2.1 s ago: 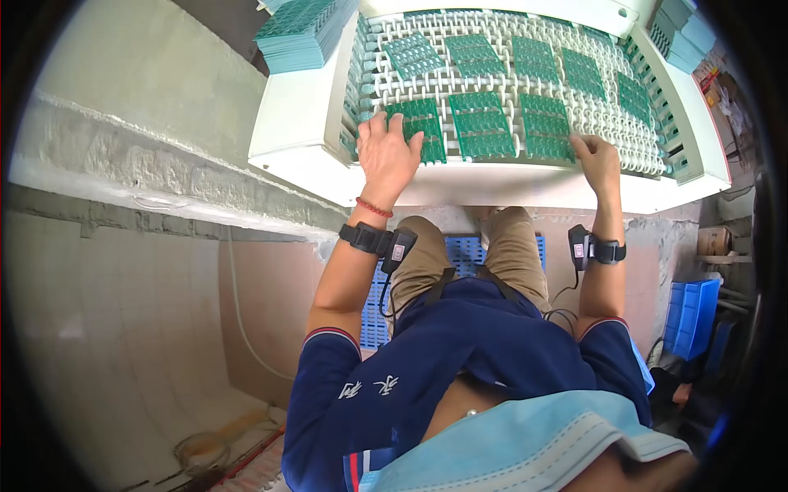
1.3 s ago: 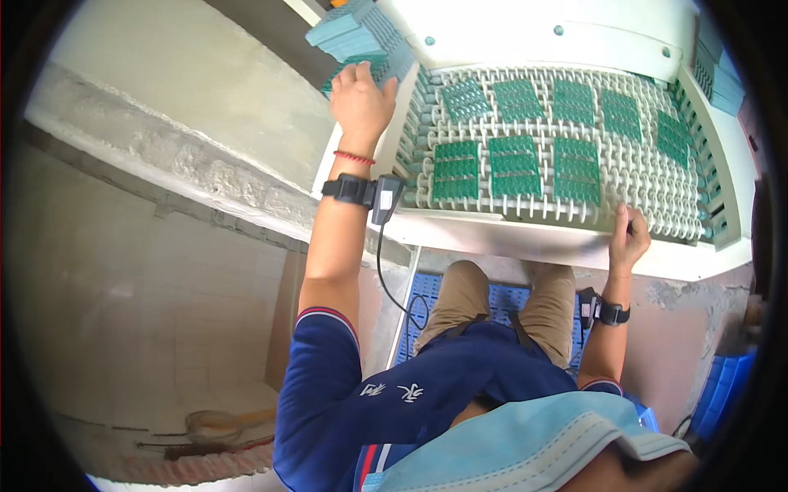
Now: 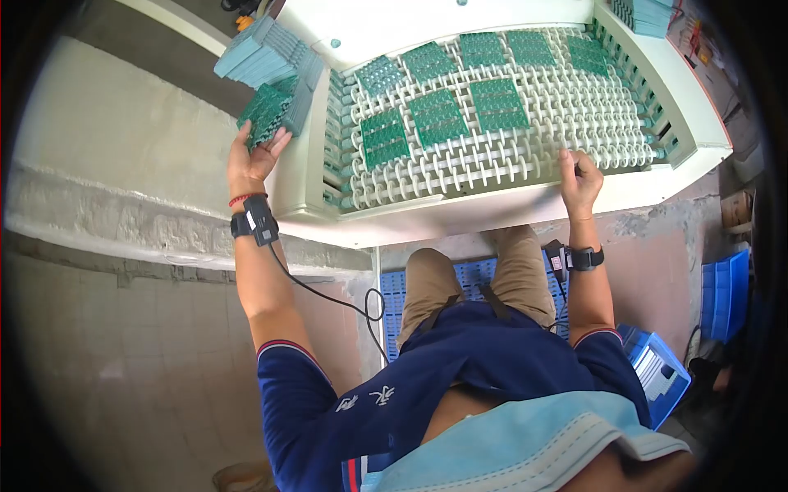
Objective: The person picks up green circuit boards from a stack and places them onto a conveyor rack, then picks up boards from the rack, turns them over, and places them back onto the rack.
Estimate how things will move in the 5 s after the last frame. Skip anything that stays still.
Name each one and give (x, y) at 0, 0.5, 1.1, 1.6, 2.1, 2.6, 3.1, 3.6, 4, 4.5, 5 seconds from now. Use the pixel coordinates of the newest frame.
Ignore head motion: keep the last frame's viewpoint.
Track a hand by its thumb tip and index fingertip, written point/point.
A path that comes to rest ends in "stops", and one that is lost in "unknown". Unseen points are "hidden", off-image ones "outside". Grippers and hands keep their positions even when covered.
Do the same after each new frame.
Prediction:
bundle of green circuit boards: (267, 113) (262, 133) (418, 227) (430, 224) (416, 226) (413, 233) (394, 235) (391, 262) (398, 243) (392, 254) (420, 235)
green circuit board: hidden hidden hidden hidden (487, 101) (482, 83) stops
green circuit board: hidden hidden hidden hidden hidden (592, 94) (524, 88) stops
green circuit board: hidden hidden hidden hidden hidden hidden hidden hidden (391, 240) (406, 102) (406, 102)
green circuit board: hidden hidden hidden hidden hidden hidden hidden hidden hidden (480, 139) (460, 82)
left hand: (252, 123)/(264, 120) (250, 142)/(257, 132) (396, 227)/(417, 212) (408, 234)/(413, 208) (398, 234)/(406, 212) (387, 249)/(396, 220) (376, 255)/(374, 227) (359, 272)/(369, 254) (375, 254)/(376, 235) (362, 264)/(372, 237) (398, 249)/(400, 222)
right hand: (562, 152)/(564, 160) (563, 151)/(564, 160) (497, 203)/(502, 216) (462, 225)/(470, 233) (544, 102)/(549, 111) (617, 99)/(623, 99) (416, 227)/(425, 232) (418, 200)/(426, 204) (422, 234)/(429, 237) (500, 134)/(511, 146) (552, 146)/(557, 145)

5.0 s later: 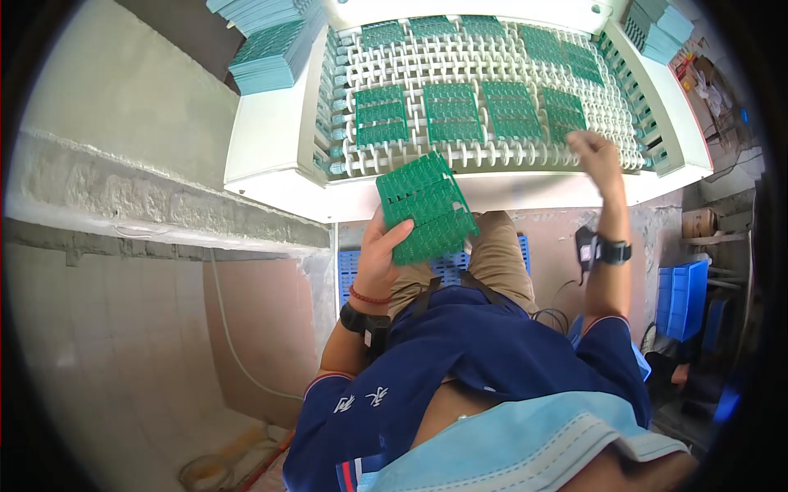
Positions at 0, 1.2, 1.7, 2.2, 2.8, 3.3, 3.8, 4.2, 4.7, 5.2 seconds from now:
bundle of green circuit boards: (426, 209) (424, 211) (367, 245) (376, 217) (376, 218) (395, 218) (394, 229) (403, 217) (402, 214) (386, 237)
green circuit board: hidden hidden (411, 151) (383, 126) stops
green circuit board: hidden hidden hidden (382, 208) (446, 140) (449, 128) (449, 117) (442, 93) stops
green circuit board: hidden hidden hidden hidden (449, 138) (501, 109) stops
green circuit board: hidden hidden hidden hidden hidden (562, 128) (544, 102) stops
green circuit board: hidden hidden hidden hidden hidden hidden hidden hidden (579, 95) (611, 125)
left hand: (410, 223)/(410, 193) (418, 226)/(414, 195) (339, 260)/(356, 230) (368, 230)/(364, 203) (371, 225)/(366, 205) (371, 225)/(381, 201) (370, 237)/(383, 211) (384, 227)/(387, 202) (389, 220)/(394, 198) (355, 250)/(366, 228)
right hand: (569, 138)/(569, 137) (465, 212)/(471, 216) (440, 165)/(444, 174) (415, 202)/(422, 208) (509, 130)/(513, 138) (583, 141)/(590, 138) (464, 148)/(470, 132) (454, 179)/(459, 172) (603, 118)/(598, 122) (631, 153)/(625, 157)

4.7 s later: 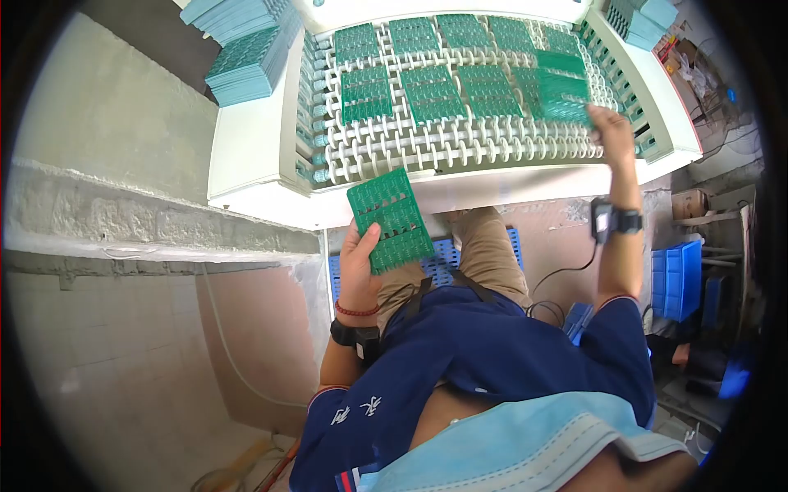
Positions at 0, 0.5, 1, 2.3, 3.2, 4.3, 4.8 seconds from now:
bundle of green circuit boards: (389, 220) (375, 244) (356, 249) (373, 230) (405, 226) (409, 197) hidden
green circuit board: (564, 87) (598, 116) (574, 80) stops
green circuit board: hidden hidden (379, 146) (369, 64) stops
green circuit board: hidden hidden hidden (541, 118) (546, 51) stops
left hand: (376, 227)/(380, 204) (344, 260)/(354, 236) (330, 266)/(338, 237) (361, 235)/(363, 214) (380, 238)/(389, 213) (393, 224)/(404, 209) (366, 177)/(346, 160)
right hand: (589, 108)/(585, 113) (619, 143)/(613, 146) (403, 152)/(403, 159) (564, 117)/(568, 123) (452, 215)/(450, 216) (449, 208)/(448, 212) (498, 158)/(499, 168)

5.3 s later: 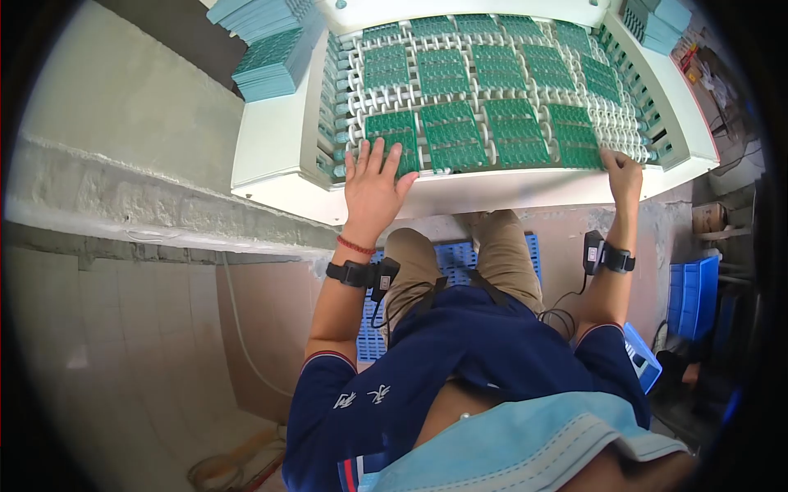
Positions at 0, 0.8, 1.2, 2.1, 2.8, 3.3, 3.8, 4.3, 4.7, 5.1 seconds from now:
green circuit board: (393, 141) (380, 67) stops
green circuit board: (575, 137) (538, 57) stops
bundle of green circuit boards: (267, 53) (267, 53) (267, 61) (269, 72) (387, 169) (463, 185) (433, 196) (425, 200) (368, 235) (368, 232)
green circuit board: hidden hidden hidden hidden hidden hidden (597, 78) (560, 53) stops
green circuit board: hidden hidden hidden hidden hidden hidden hidden hidden (427, 136) (382, 126)
left hand: (413, 175)/(399, 147) (301, 54)/(281, 44) (274, 84)/(256, 66) (256, 78)/(260, 78) (368, 185)/(383, 158) (456, 204)/(455, 177) (415, 211)/(426, 186) (416, 217)/(416, 189) (345, 251)/(364, 224) (347, 250)/(353, 226)
right hand: (605, 149)/(609, 154) (633, 137)/(619, 145) (630, 139)/(617, 149) (630, 142)/(619, 153) (627, 144)/(616, 156) (506, 193)/(509, 197) (616, 83)/(623, 97) (476, 203)/(477, 206) (458, 155)/(459, 165) (414, 161)/(422, 168)

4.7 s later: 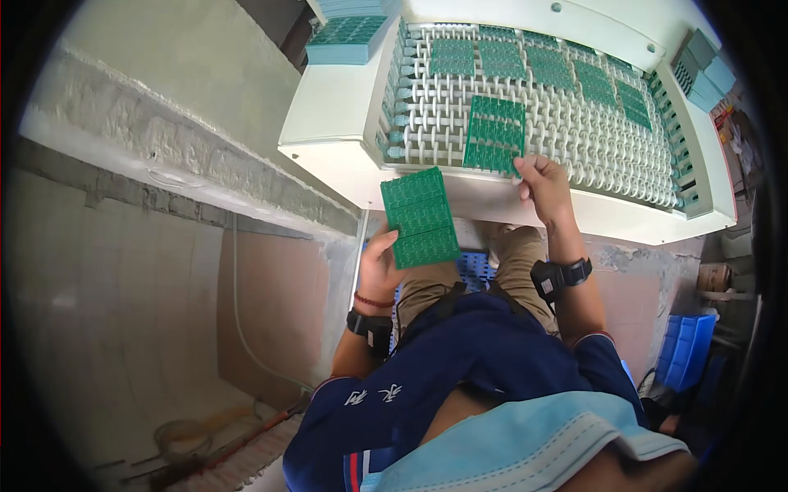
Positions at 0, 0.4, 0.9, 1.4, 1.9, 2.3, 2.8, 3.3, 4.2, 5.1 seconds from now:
bundle of green circuit boards: (420, 218) (418, 215) (436, 200) (448, 206) (472, 208) (468, 211) (484, 200) (490, 196) (434, 227) (481, 186)
green circuit board: (495, 134) (454, 115) stops
green circuit board: hidden hidden (506, 126) (528, 114) (534, 104) (523, 94) (523, 69) stops
green circuit board: hidden hidden hidden (572, 121) (606, 97) stops
green circuit board: hidden hidden hidden (607, 127) (638, 112) stops
green circuit board: hidden hidden hidden hidden hidden hidden hidden (648, 115) (644, 97) (644, 97)
green circuit board: hidden hidden hidden hidden hidden hidden hidden hidden (462, 149) (455, 73)
left hand: (394, 229)/(416, 207) (396, 229)/(402, 207) (429, 207)/(431, 186) (427, 220)/(442, 191) (453, 224)/(464, 194) (449, 225)/(459, 193) (465, 216)/(472, 186) (463, 212)/(480, 181) (409, 232)/(430, 210) (466, 193)/(470, 171)
right hand: (519, 159)/(516, 170) (477, 155)/(481, 164) (528, 138)/(530, 147) (623, 142)/(627, 148) (526, 139)/(531, 120) (513, 132)/(516, 117) (537, 185)/(538, 173) (658, 136)/(656, 141) (492, 165)/(493, 183) (523, 192)/(519, 201)

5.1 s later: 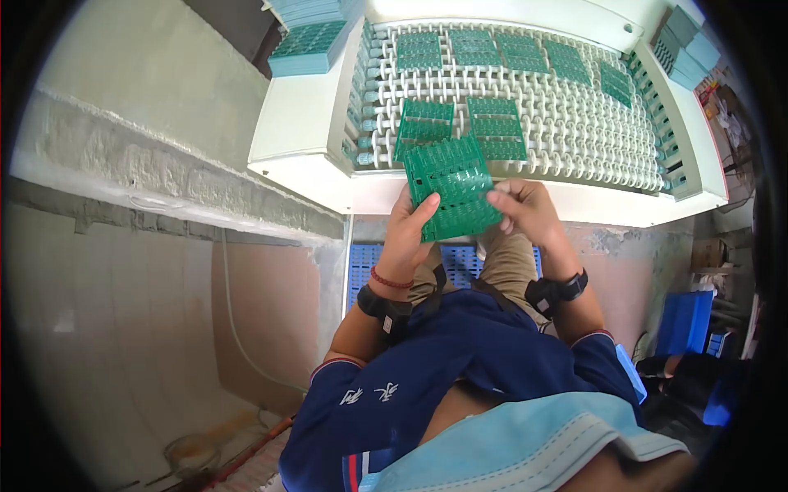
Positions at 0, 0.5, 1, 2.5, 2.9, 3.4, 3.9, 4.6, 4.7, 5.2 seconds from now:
bundle of green circuit boards: (448, 189) (450, 198) (487, 190) (419, 216) (409, 230) (427, 197) (433, 196) (447, 209) (438, 212) (436, 211)
green circuit board: (463, 184) (556, 122) (539, 60) stops
green circuit board: hidden (597, 126) (584, 73) stops
green circuit board: hidden hidden (521, 168) (623, 97) stops
green circuit board: hidden hidden hidden (509, 155) (418, 144) (424, 112) stops
green circuit board: hidden hidden hidden hidden hidden hidden (554, 132) (553, 112) (552, 112) (553, 104)
green circuit board: hidden hidden hidden hidden hidden hidden hidden (605, 130) (605, 130) (580, 97)
left hand: (434, 198)/(438, 174) (425, 203)/(440, 177) (480, 195)/(479, 165) (387, 221)/(411, 197) (378, 243)/(397, 212) (414, 213)/(412, 183) (427, 205)/(426, 179) (439, 219)/(440, 192) (431, 222)/(431, 196) (421, 221)/(427, 195)
right hand: (494, 191)/(491, 200) (617, 139)/(621, 139) (538, 192)/(533, 196) (539, 172)/(535, 180) (449, 147)/(452, 160) (509, 165)/(513, 165) (579, 141)/(577, 154) (536, 131)/(551, 116) (533, 130)/(548, 115) (574, 108)/(581, 98)

